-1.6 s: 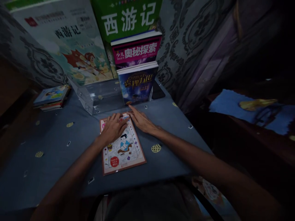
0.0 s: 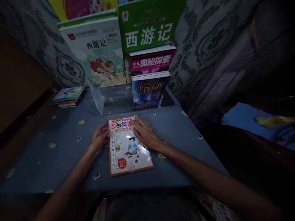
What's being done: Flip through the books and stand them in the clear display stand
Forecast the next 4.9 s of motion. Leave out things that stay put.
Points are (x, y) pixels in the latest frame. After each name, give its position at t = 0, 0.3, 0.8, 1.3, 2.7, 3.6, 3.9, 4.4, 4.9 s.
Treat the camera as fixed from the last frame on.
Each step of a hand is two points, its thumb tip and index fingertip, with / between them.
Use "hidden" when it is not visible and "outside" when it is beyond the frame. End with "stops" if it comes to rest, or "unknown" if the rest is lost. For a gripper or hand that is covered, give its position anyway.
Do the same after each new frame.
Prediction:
orange-bordered picture puzzle book: (129, 144) (128, 142) (126, 128) (133, 142) (133, 142) (134, 140) (133, 142) (131, 140) (132, 139)
left hand: (112, 130)/(110, 124) (114, 125)/(114, 120) (111, 148)/(118, 136) (114, 158)/(128, 153) (123, 127)/(126, 122) (143, 160)/(153, 157) (119, 121)/(124, 119) stops
right hand: (134, 130)/(129, 122) (133, 125)/(134, 111) (145, 127)/(138, 127) (149, 141)/(140, 141) (141, 124)/(136, 116) (138, 128)/(136, 116) (134, 129)/(130, 123) (115, 162)/(109, 156) (115, 167)/(109, 157)

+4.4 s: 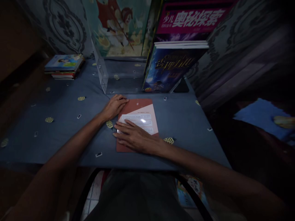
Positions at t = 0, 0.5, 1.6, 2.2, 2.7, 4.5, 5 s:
orange-bordered picture puzzle book: (137, 123) (138, 123) (138, 127) (144, 126) (138, 94) hidden hidden
left hand: (126, 102)/(130, 101) (126, 103)/(130, 101) (116, 128)/(132, 125) (125, 125)/(135, 124) (118, 84)/(121, 86) unknown
right hand: (119, 143)/(113, 137) (119, 148)/(113, 137) (142, 112)/(140, 102) (143, 113)/(141, 102) (163, 105)/(148, 105) outside outside

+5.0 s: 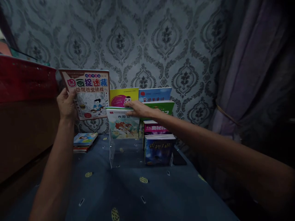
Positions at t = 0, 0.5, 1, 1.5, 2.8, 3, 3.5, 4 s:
orange-bordered picture puzzle book: (88, 95) (100, 89) (114, 96) (112, 100) (118, 99) (119, 98) (121, 100) (122, 101)
left hand: (78, 89)/(75, 87) (88, 84)/(87, 82) (105, 95)/(105, 96) (106, 108)/(110, 109) (111, 107)/(114, 109) (112, 106)/(115, 108) (109, 108)/(114, 110) (108, 108)/(114, 109)
right hand: (127, 114)/(127, 113) (127, 115)/(124, 110) (127, 105)/(129, 108) (129, 108)/(129, 109) (132, 95)/(127, 80) (134, 95)/(128, 82) (137, 97)/(131, 89) (139, 97)/(134, 92)

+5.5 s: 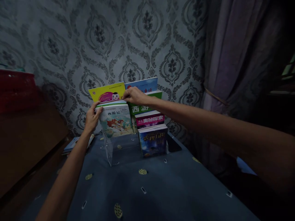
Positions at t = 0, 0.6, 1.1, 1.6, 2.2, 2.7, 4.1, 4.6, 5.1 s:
left hand: (102, 106)/(101, 102) (105, 111)/(100, 108) (107, 113)/(101, 113) (107, 112)/(100, 113) (102, 114)/(102, 115) (99, 110)/(101, 111) (92, 156)/(90, 152) (89, 146)/(85, 143) (84, 153)/(81, 149)
right hand: (125, 99)/(121, 100) (120, 106)/(117, 100) (120, 106)/(116, 106) (113, 107)/(112, 103) (118, 107)/(114, 103) (123, 105)/(117, 101) (128, 178)/(120, 180) (125, 191)/(118, 190) (124, 190)/(117, 191)

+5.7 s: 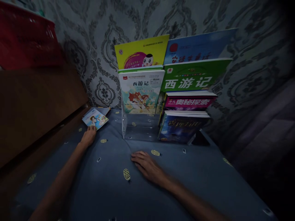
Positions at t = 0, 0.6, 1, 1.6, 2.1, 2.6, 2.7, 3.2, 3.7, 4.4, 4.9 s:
small light-blue book with a girl on the cover: (95, 119) (94, 135) (97, 144) (99, 145) (108, 162) (141, 183) (146, 184) (161, 184) (165, 184) (184, 196) (177, 194)
left hand: (93, 131)/(96, 130) (86, 148)/(92, 145) (88, 160)/(95, 158) (95, 136)/(94, 133) (105, 147)/(105, 141) (133, 156)/(132, 148) (138, 156)/(138, 149) (144, 159)/(147, 153) (145, 159)/(147, 153) (173, 214)/(181, 207) (163, 203)/(169, 192)
right hand: (136, 164)/(130, 160) (135, 163)/(129, 160) (135, 164)/(129, 160) (134, 164)/(128, 161) (135, 163)/(129, 159) (139, 160)/(133, 157) (143, 158)/(137, 155) (148, 162)/(142, 156) (162, 163)/(156, 153) stops

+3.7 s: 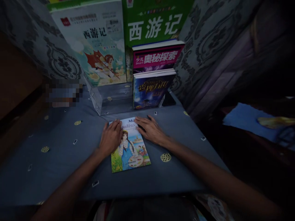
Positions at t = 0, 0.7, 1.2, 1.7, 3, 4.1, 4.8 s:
small light-blue book with a girl on the cover: (129, 144) (128, 142) (128, 142) (129, 144) (116, 139) (116, 141) (118, 132)
left hand: (122, 129)/(124, 123) (144, 161)/(150, 155) (137, 157)/(142, 148) (115, 143)/(116, 131) (132, 139)/(127, 139) (113, 140)/(114, 132) (122, 144)/(121, 133)
right hand: (137, 127)/(132, 121) (136, 127)/(132, 121) (136, 128)/(132, 121) (137, 128)/(132, 121) (141, 122)/(134, 119) (132, 129)/(130, 129) (126, 119)/(122, 116)

